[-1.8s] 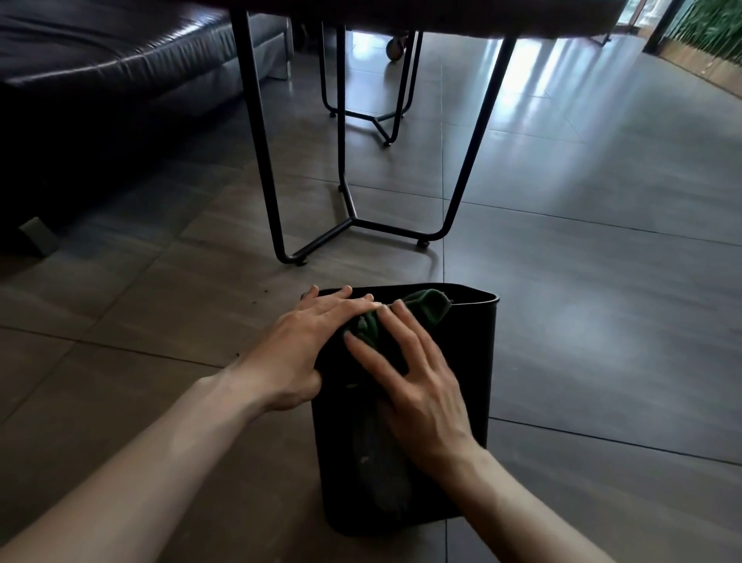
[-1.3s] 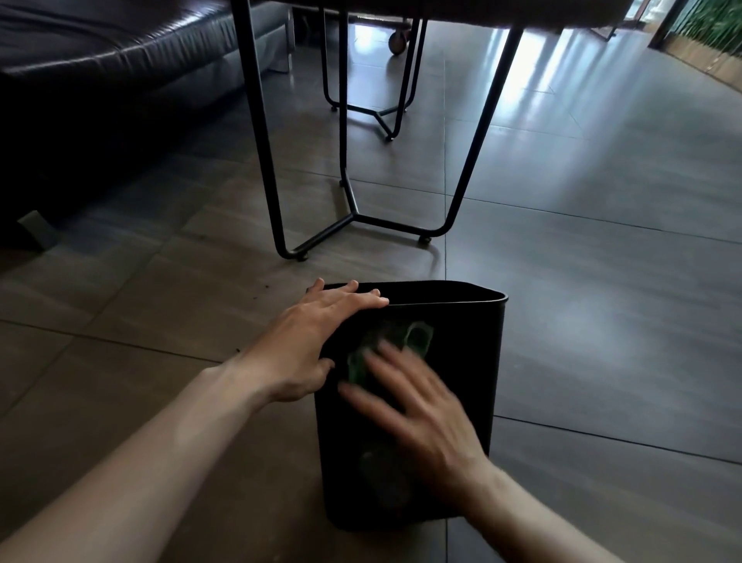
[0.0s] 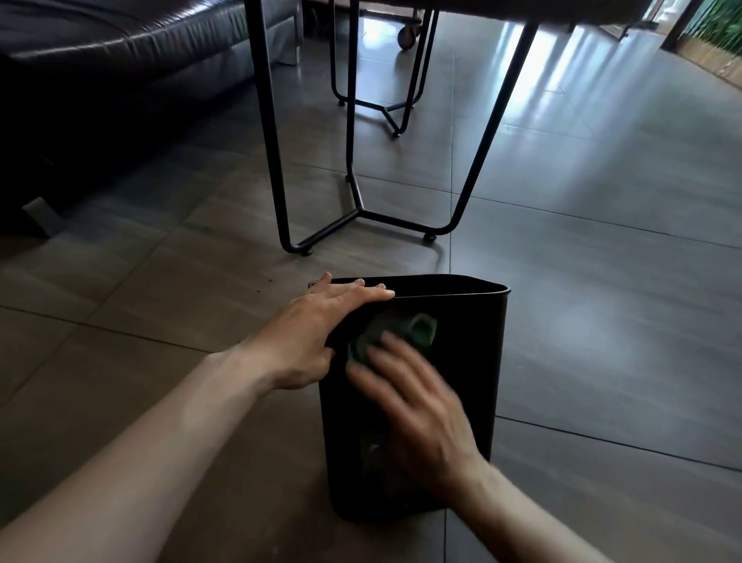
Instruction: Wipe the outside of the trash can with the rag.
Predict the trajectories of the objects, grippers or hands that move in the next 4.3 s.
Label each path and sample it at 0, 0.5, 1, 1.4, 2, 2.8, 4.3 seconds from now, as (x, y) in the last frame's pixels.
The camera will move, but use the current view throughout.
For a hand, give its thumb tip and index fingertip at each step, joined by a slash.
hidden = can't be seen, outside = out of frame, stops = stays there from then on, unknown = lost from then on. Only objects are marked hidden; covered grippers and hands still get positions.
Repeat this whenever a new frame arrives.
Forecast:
black trash can: (412, 395) (412, 390) (414, 389) (416, 394) (417, 396) (420, 398) (433, 400)
green rag: (392, 345) (391, 451) (386, 427) (393, 323) (398, 319) (401, 364) (416, 365)
left hand: (329, 348)/(392, 285) (314, 346)/(391, 286) (327, 347)/(395, 284) (350, 357)/(400, 286) (356, 349)/(397, 279) (353, 366)/(400, 288) (365, 368)/(414, 290)
right hand: (375, 398)/(357, 358) (380, 496)/(357, 493) (373, 471)/(350, 456) (374, 364)/(374, 317) (398, 345)/(390, 303) (396, 406)/(377, 376) (422, 354)/(424, 332)

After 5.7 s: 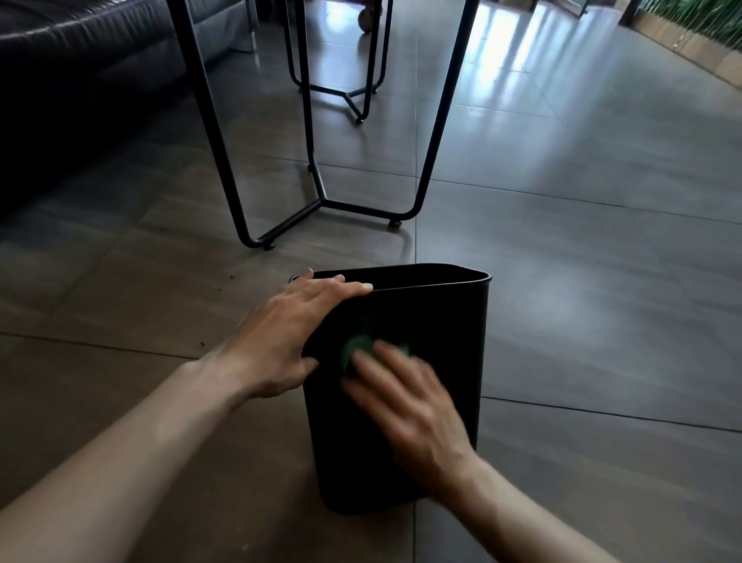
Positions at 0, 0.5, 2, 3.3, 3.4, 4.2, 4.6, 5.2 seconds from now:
black trash can: (394, 385) (396, 385) (398, 383) (377, 404) (368, 408) (379, 424) (367, 406) (369, 410)
green rag: (369, 360) (398, 320) (376, 434) (535, 328) (520, 333) (494, 383) (452, 327) (413, 330)
left hand: (320, 359)/(368, 282) (325, 360)/(371, 281) (348, 367)/(373, 284) (310, 380)/(325, 305) (297, 379)/(311, 307) (387, 371)/(413, 282) (374, 338)/(394, 267) (352, 314)/(379, 261)
right hand: (373, 398)/(352, 376) (405, 357)/(393, 314) (384, 468)/(360, 457) (526, 323)/(494, 272) (499, 324)/(465, 290) (481, 336)/(439, 315) (449, 310)/(425, 261) (342, 432)/(365, 338)

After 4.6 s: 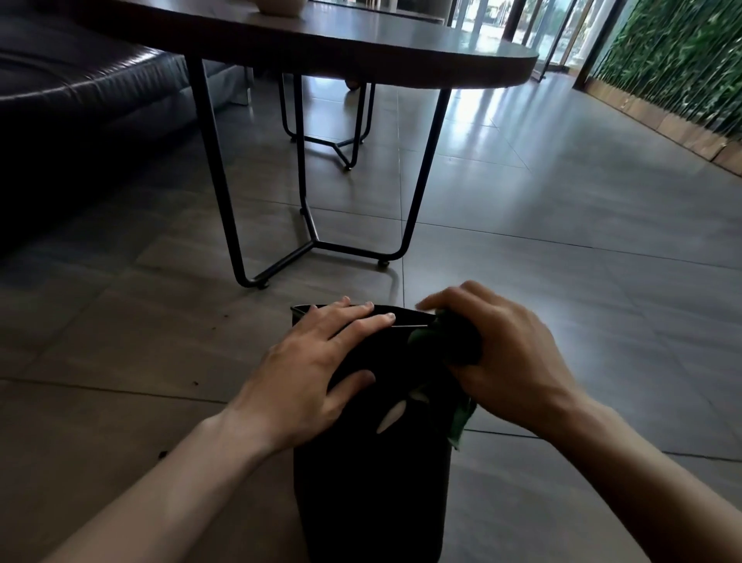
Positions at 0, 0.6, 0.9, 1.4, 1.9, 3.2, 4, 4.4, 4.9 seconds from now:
green rag: (443, 360) (408, 364) (391, 365) (388, 435) (378, 419) (385, 456) (382, 465) (378, 465) (387, 384)
left hand: (375, 372)/(391, 309) (353, 350)/(377, 303) (351, 346)/(373, 300) (334, 342)/(355, 297) (336, 351)/(361, 306) (342, 353)/(369, 311) (344, 355)/(374, 313) (331, 337)/(362, 303) (338, 335)/(369, 303)
right hand: (440, 345)/(418, 304) (346, 462)/(365, 372) (349, 413)/(402, 340) (356, 493)/(335, 450) (301, 499)/(325, 413) (354, 502)/(331, 478) (361, 499)/(335, 485) (358, 511)/(329, 495) (357, 430)/(344, 396)

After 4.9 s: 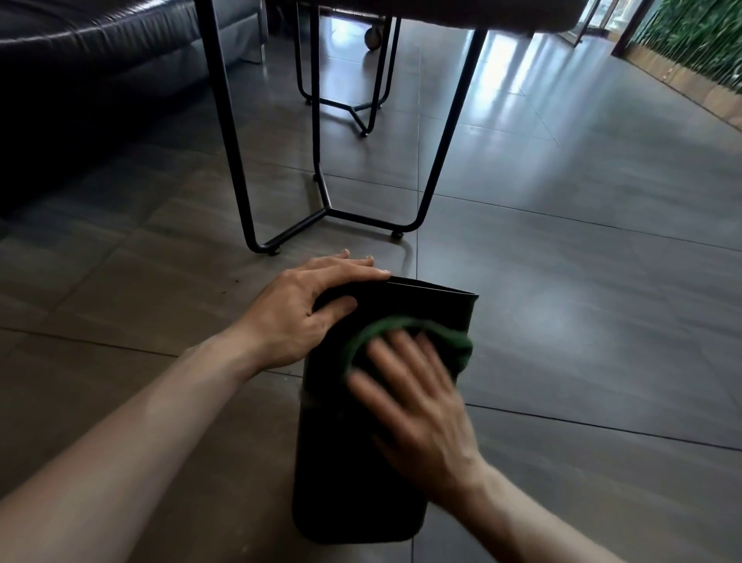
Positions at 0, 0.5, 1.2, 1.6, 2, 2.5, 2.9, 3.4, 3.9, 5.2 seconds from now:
green rag: (400, 354) (399, 318) (379, 419) (392, 333) (400, 350) (400, 365) (377, 456) (364, 459) (370, 467) (383, 446)
left hand: (351, 300)/(385, 268) (353, 300)/(388, 271) (336, 305)/(368, 273) (345, 305)/(378, 277) (344, 304)/(374, 273) (345, 303)/(377, 274) (346, 303)/(374, 273) (343, 303)/(371, 273) (342, 303)/(370, 272) (347, 307)/(377, 278)
right hand: (366, 398)/(355, 364) (380, 358)/(378, 309) (354, 467)/(328, 454) (364, 375)/(357, 335) (385, 386)/(367, 355) (379, 401)/(358, 376) (358, 489)/(329, 492) (346, 493)/(320, 486) (357, 497)/(331, 498) (371, 479)/(345, 465)

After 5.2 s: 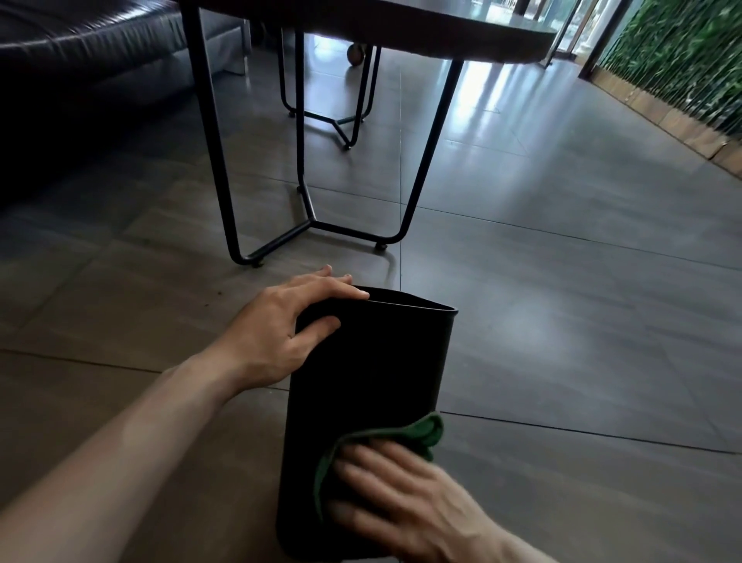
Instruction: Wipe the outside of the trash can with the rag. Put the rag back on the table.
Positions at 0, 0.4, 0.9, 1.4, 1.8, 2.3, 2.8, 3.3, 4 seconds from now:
black trash can: (362, 418) (358, 418) (360, 417) (362, 426) (354, 393) (353, 365) (360, 348) (349, 343) (364, 326)
green rag: (371, 459) (378, 418) (535, 365) (475, 336) (486, 376) (474, 374) (461, 348) (443, 342) (483, 294)
left hand: (336, 321)/(365, 293) (334, 321)/(363, 293) (337, 346)/(373, 323) (299, 386)/(336, 400) (292, 349)/(315, 273) (284, 295)/(300, 279) (269, 293)/(278, 274) (258, 292)/(270, 275) (334, 256)/(310, 216)
right hand: (360, 492)/(334, 479) (358, 459)/(335, 453) (515, 334)/(536, 336) (434, 324)/(443, 298) (451, 346)/(463, 340) (453, 338)/(459, 342) (448, 318)/(454, 312) (435, 313)/(448, 297) (465, 262)/(486, 251)

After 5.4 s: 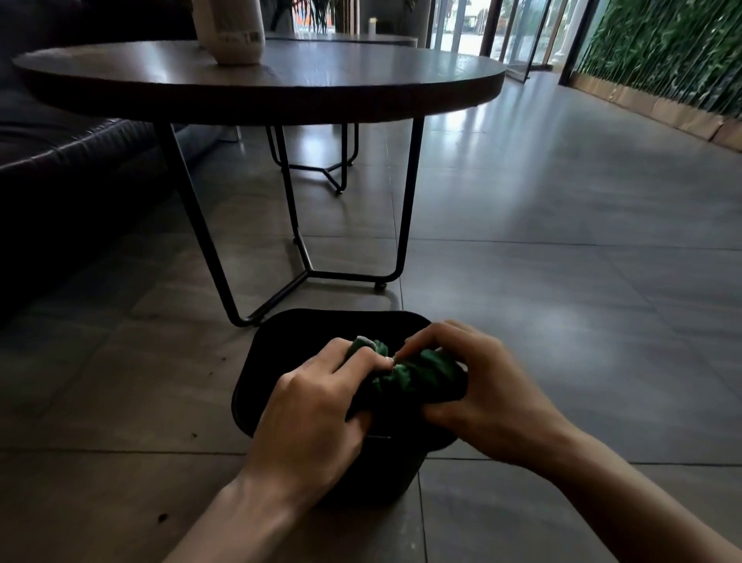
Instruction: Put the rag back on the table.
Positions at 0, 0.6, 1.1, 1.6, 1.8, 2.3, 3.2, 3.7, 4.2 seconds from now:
green rag: (406, 381) (386, 418) (509, 330) hidden hidden outside outside (402, 8) (395, 30)
left hand: (370, 416)/(396, 366) (342, 478)/(364, 402) (394, 445)/(455, 299) unknown
right hand: (416, 407)/(402, 360) (431, 452)/(395, 389) (643, 357)/(535, 262) unknown

